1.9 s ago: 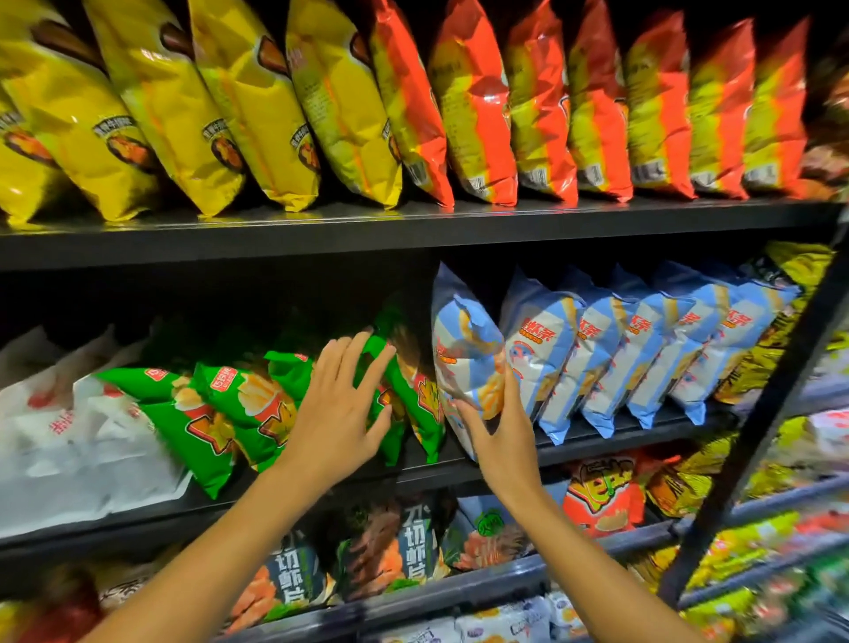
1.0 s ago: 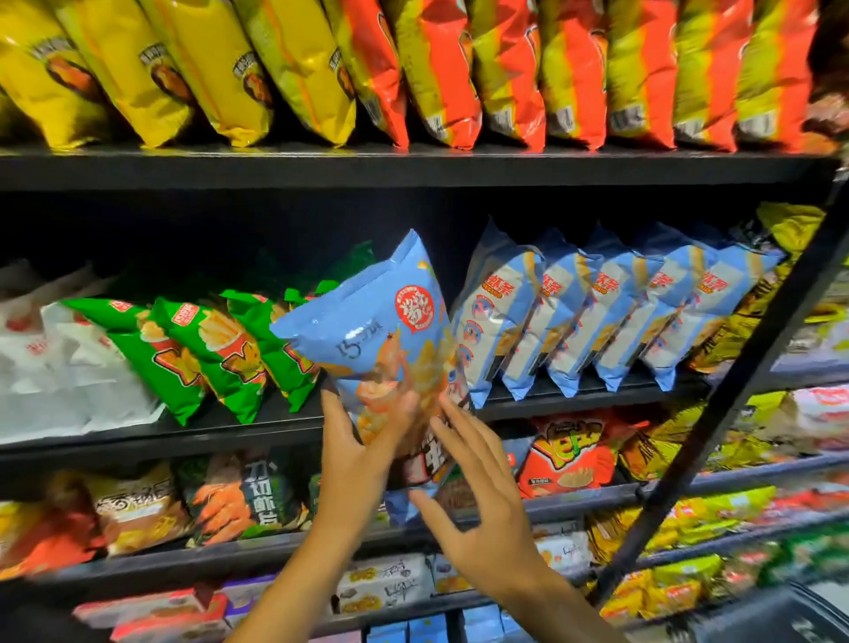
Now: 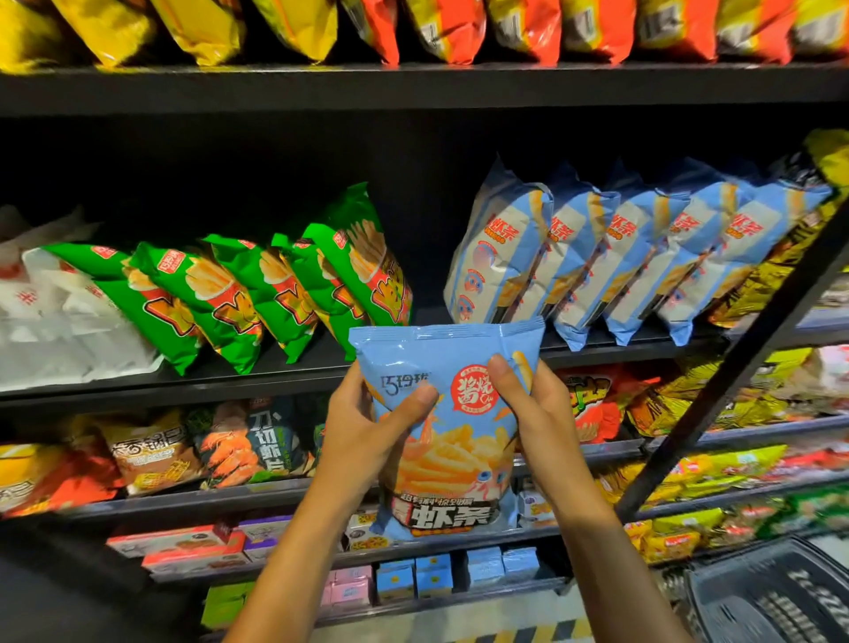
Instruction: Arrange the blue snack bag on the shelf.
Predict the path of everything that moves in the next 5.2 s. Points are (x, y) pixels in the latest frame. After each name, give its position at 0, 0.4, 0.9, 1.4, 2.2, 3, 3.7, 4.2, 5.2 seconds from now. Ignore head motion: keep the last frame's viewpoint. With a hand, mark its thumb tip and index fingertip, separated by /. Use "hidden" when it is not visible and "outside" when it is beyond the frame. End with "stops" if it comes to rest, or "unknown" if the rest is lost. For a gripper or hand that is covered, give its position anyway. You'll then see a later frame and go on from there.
blue shrimp snack bag: (447, 424) (449, 449) (454, 474) (452, 474) (447, 467) (490, 418) (449, 406) (399, 398) (484, 415)
left hand: (434, 394)/(411, 357) (437, 415)/(413, 384) (423, 417)/(425, 398) (415, 416)/(425, 397) (406, 422)/(413, 413) (395, 400)/(443, 399) (434, 455)/(426, 407) (357, 404)/(380, 402) (453, 487)/(415, 397)
right hand: (498, 365)/(484, 340) (510, 381)/(499, 363) (511, 403)/(501, 388) (506, 405)/(499, 396) (504, 422)/(491, 418) (531, 403)/(513, 381) (484, 396)/(500, 376) (510, 402)/(446, 394) (531, 502)/(541, 399)

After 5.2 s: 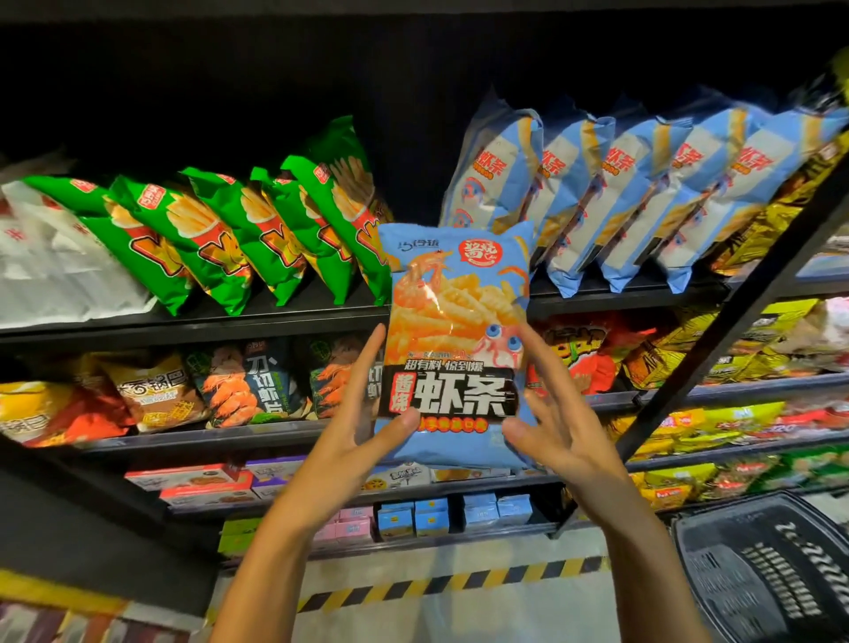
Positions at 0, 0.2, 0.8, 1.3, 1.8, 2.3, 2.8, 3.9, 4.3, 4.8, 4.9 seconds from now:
blue shrimp snack bag: (455, 345) (476, 400) (509, 475) (543, 475) (528, 464) (541, 469) (537, 448) (403, 228) (399, 153) (431, 170) (429, 174)
left hand: (423, 412)/(389, 327) (419, 424)/(418, 358) (422, 438)/(465, 429) (512, 495)/(499, 422) (459, 430)/(488, 422) (463, 427)/(485, 419) (466, 444)/(501, 417) (395, 289)/(386, 245) (419, 219)/(365, 168) (450, 236)/(394, 168) (442, 248)/(395, 180)
right hand: (496, 426)/(514, 330) (499, 491)/(515, 371) (541, 500)/(536, 424) (566, 447)/(561, 439) (605, 427)/(567, 471) (594, 447)/(579, 478) (667, 409)/(575, 406) (483, 299)/(512, 210) (482, 197)/(565, 136) (476, 198)/(544, 136) (475, 196)/(540, 136)

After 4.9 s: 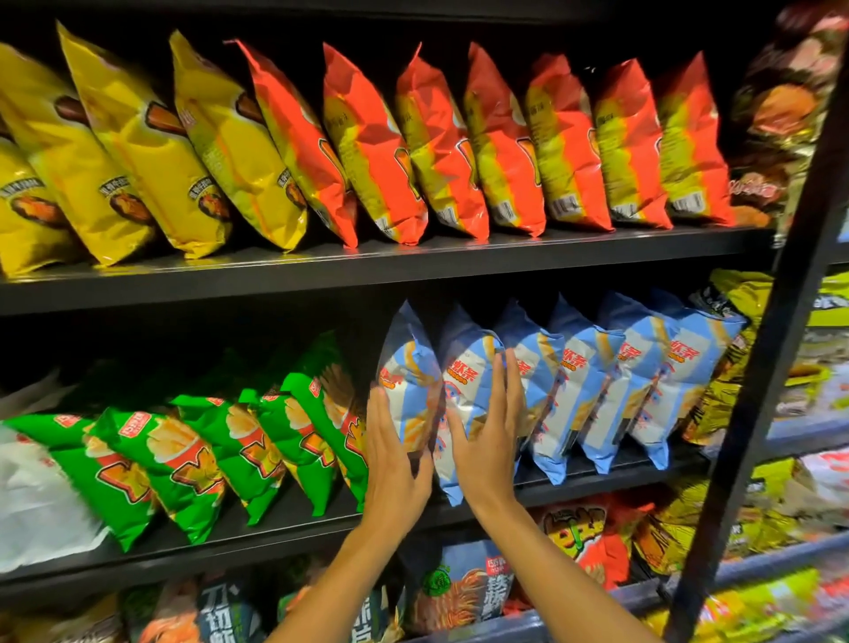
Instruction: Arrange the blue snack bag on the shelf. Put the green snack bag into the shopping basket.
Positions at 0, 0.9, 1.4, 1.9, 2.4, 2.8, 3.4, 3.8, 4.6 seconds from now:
green potato snack bag: (337, 418) (337, 418) (302, 408) (272, 421) (239, 538) outside outside outside outside
left hand: (426, 446)/(378, 391) (339, 455)/(319, 407) (267, 464)/(277, 420) (272, 471)/(277, 420) (308, 524)/(308, 482) (342, 615)/(360, 579) (329, 607)/(335, 580) (358, 631)/(353, 634) (342, 620)/(355, 637)
right hand: (454, 399)/(503, 352) (422, 437)/(467, 380) (333, 444)/(347, 401) (342, 438)/(359, 397) (313, 594)/(317, 526) (440, 522)/(437, 493) (436, 582)/(437, 562) (416, 614)/(409, 605) outside/(369, 604)

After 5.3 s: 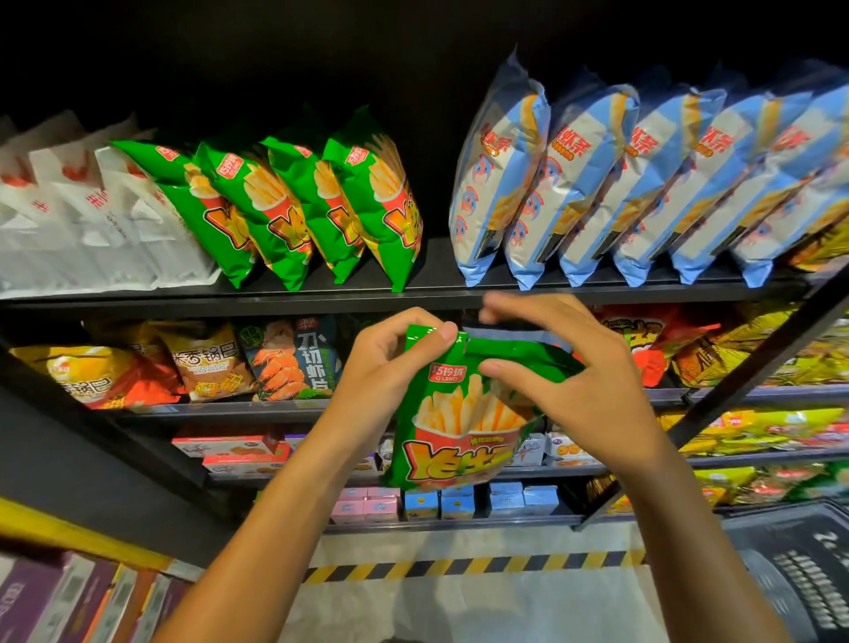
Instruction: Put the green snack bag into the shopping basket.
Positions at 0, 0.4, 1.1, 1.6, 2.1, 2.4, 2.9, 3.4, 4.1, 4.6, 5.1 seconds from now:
green potato snack bag: (467, 408) (464, 393) (549, 368) outside outside outside outside (817, 600) (738, 582) stops
left hand: (454, 329)/(452, 347) (418, 293)/(432, 301) (510, 425)/(518, 382) outside outside outside outside (777, 533)/(796, 509) (756, 529)/(774, 506) (807, 522)/(825, 508) outside
right hand: (487, 367)/(488, 302) (503, 413)/(490, 383) (581, 406)/(580, 382) outside outside outside outside (805, 610)/(837, 629) (721, 587)/(755, 606) outside outside

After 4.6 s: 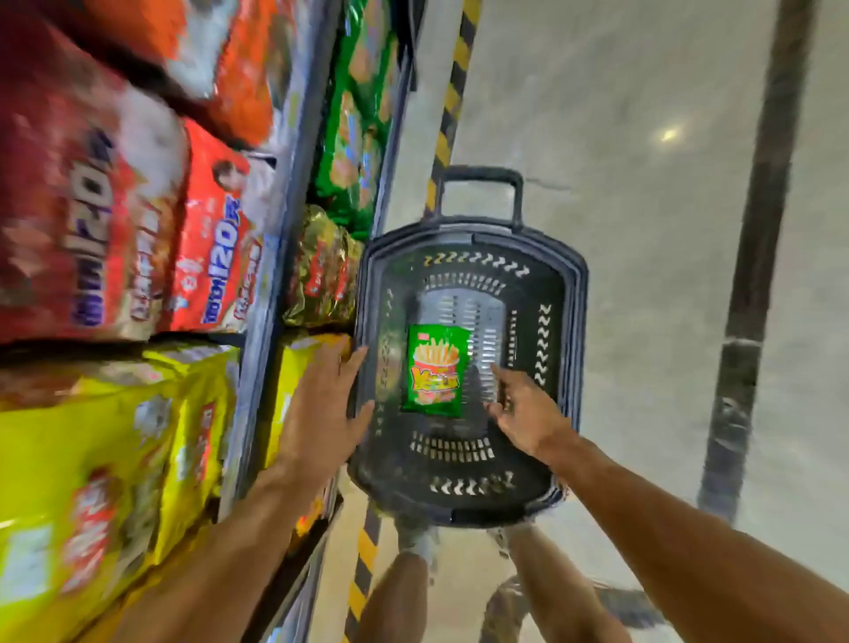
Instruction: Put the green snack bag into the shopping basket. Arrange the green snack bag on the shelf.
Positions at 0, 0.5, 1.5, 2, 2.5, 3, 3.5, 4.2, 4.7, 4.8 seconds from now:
left hand: (371, 405)/(359, 346) outside/(474, 445) unknown
right hand: (487, 406)/(493, 375) outside unknown

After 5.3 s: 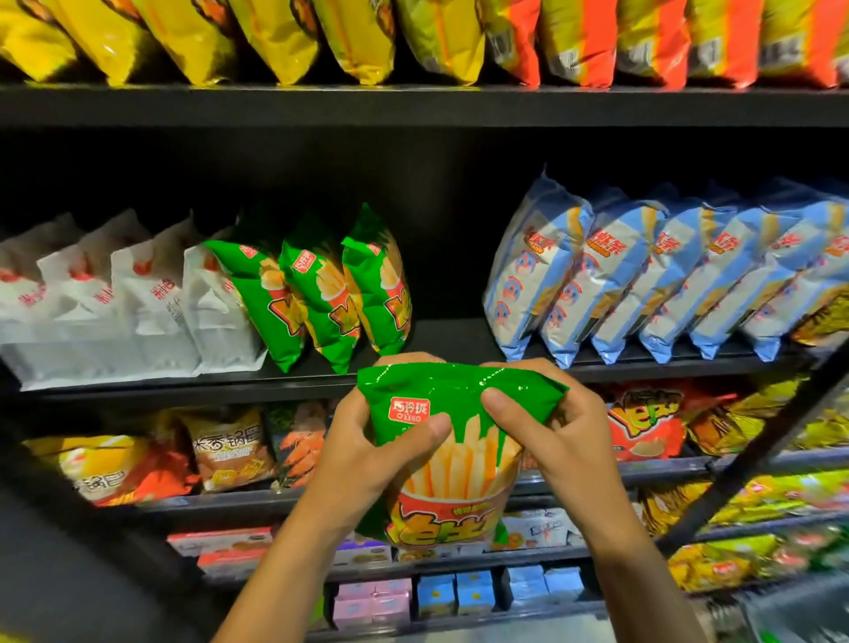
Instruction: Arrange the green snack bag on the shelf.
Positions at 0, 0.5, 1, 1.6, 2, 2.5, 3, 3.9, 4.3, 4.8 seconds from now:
green potato snack bag: (451, 453) (457, 501) (457, 499) (438, 459) (482, 433) (459, 434) (406, 424) (463, 427) (505, 442) (505, 440)
left hand: (442, 429)/(438, 379) (432, 445)/(453, 412) (423, 434)/(449, 417) (373, 390)/(400, 380) (357, 391)/(414, 388) (429, 442)/(432, 403) (363, 435)/(396, 428) (427, 451)/(403, 393) (411, 415)/(433, 408) (461, 455)/(460, 398)
right hand: (490, 400)/(489, 382) (497, 437)/(480, 426) (533, 403)/(484, 433) (480, 468)/(481, 393) (521, 422)/(495, 410) (489, 440)/(486, 418) (519, 439)/(450, 419) (551, 455)/(525, 388) (530, 462)/(531, 407) (538, 432)/(523, 401)

